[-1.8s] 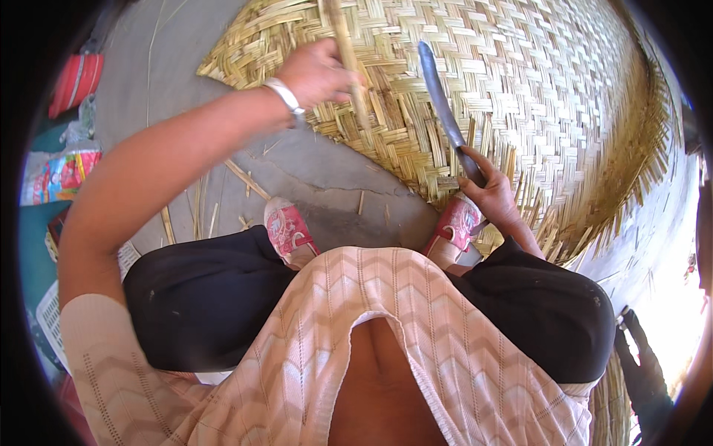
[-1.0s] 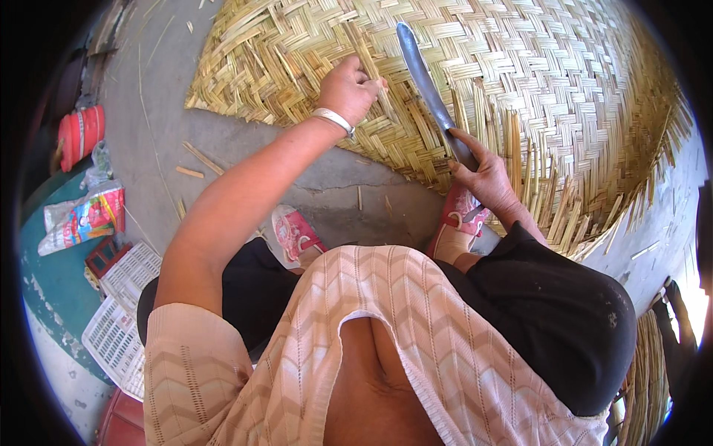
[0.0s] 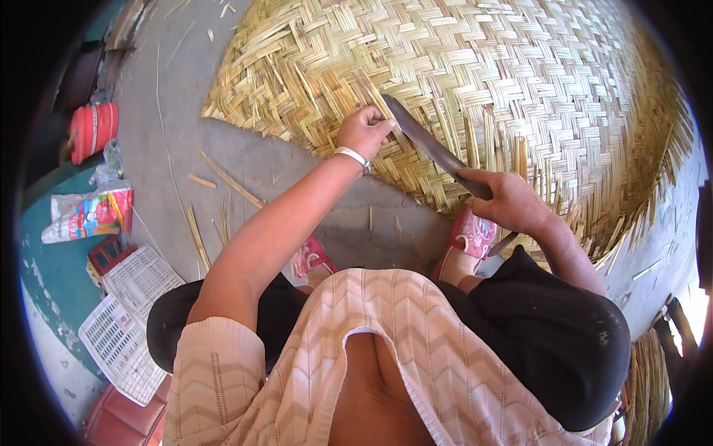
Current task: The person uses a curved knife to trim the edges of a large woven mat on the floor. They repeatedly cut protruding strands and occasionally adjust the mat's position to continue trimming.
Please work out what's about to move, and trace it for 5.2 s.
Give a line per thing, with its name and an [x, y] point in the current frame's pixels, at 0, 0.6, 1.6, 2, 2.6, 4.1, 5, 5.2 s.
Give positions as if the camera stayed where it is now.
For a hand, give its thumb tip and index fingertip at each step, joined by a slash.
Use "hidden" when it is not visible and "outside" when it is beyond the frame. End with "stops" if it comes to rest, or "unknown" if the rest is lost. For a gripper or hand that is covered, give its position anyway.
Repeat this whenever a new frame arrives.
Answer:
curved metal knife: [439, 154] [434, 146] [469, 114] [398, 93] [375, 120] [480, 63] [347, 10] [251, 60]
left hand: [395, 120]/[388, 125] [389, 111]/[384, 120] [386, 107]/[371, 121] [267, 110]/[285, 117] [271, 110]/[288, 122] [408, 124]/[390, 87] [402, 112]/[388, 88] [368, 201]/[362, 183]
right hand: [476, 204]/[465, 170] [460, 187]/[450, 159] [515, 193]/[503, 144] [450, 170]/[435, 127] [421, 160]/[403, 128] [486, 104]/[488, 78] [411, 45]/[375, 17] [317, 92]/[272, 79]

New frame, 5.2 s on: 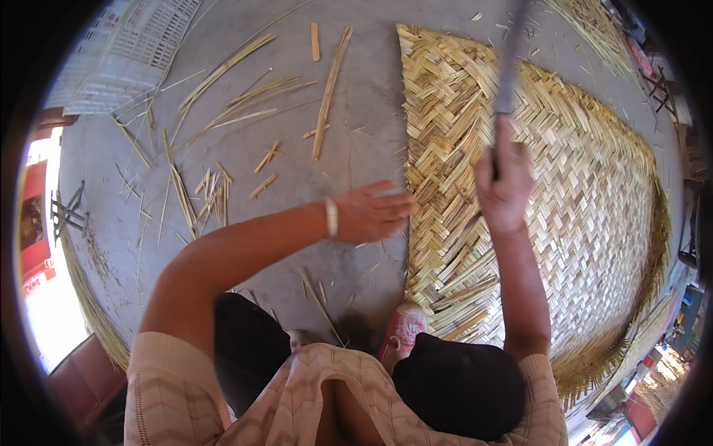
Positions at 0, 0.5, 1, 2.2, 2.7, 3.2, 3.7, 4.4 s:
curved metal knife: [505, 100] [443, 143] [460, 148] [470, 355] [449, 357] [447, 338] [461, 312] [457, 299]
left hand: [383, 231]/[398, 219] [298, 217]/[298, 192] [295, 218]/[297, 193] [294, 199]/[294, 175] [444, 242]/[448, 223] [470, 248]/[460, 236] [468, 247]/[457, 244] [475, 244]/[462, 241]
right hand: [482, 163]/[490, 123] [463, 182]/[462, 152] [463, 208]/[472, 175] [435, 387]/[458, 373] [423, 389]/[441, 364] [431, 376]/[442, 348] [449, 345]/[454, 324] [439, 327]/[447, 314]

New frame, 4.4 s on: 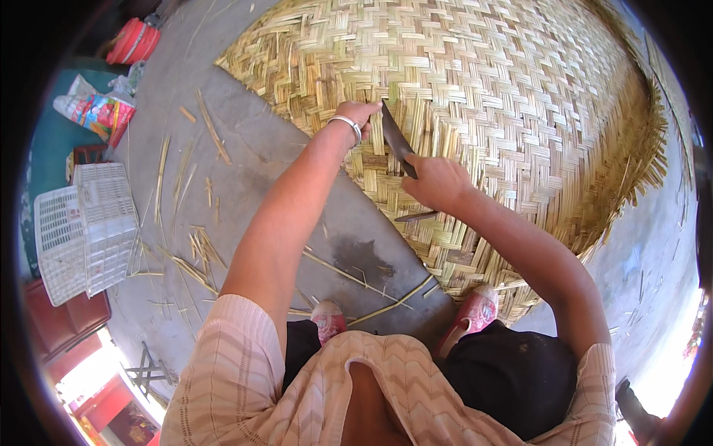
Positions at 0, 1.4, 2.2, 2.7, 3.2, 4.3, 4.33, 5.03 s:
curved metal knife: [399, 145] [449, 165] [419, 171] [420, 157] [422, 154] [421, 154] [420, 154] [414, 157]
left hand: [382, 103]/[374, 113] [384, 108]/[364, 112] [390, 138]/[382, 141] [392, 125]/[389, 131] [386, 124]/[377, 133] [389, 122]/[380, 130] stops
right hand: [410, 182]/[415, 170] [469, 218]/[463, 191] [438, 207]/[434, 188] [441, 189]/[437, 177] [445, 182]/[441, 171] [445, 172]/[446, 176] [442, 174]/[443, 176] [425, 189]/[426, 177]

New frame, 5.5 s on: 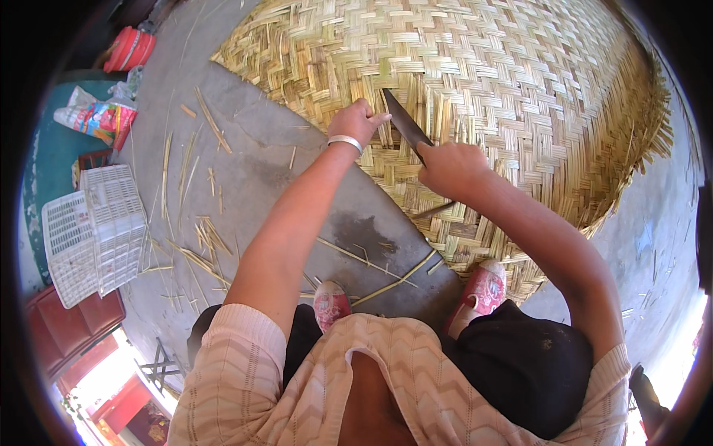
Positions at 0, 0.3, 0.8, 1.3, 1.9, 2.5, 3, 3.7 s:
curved metal knife: [411, 132] [443, 160] [450, 145] [425, 154] [417, 141] [415, 139] [455, 167] [440, 169]
left hand: [389, 120]/[364, 121] [385, 108]/[368, 115] [412, 112]/[411, 112] [396, 115]/[392, 124] [394, 104]/[389, 113] [402, 118]/[386, 128] [392, 112]/[376, 122] [411, 124]/[404, 130]
right hand: [430, 170]/[434, 162] [471, 209]/[466, 184] [477, 200]/[468, 170] [446, 187]/[440, 165] [429, 181]/[430, 161] [427, 179]/[428, 162] [478, 223]/[476, 192] [466, 211]/[456, 192]

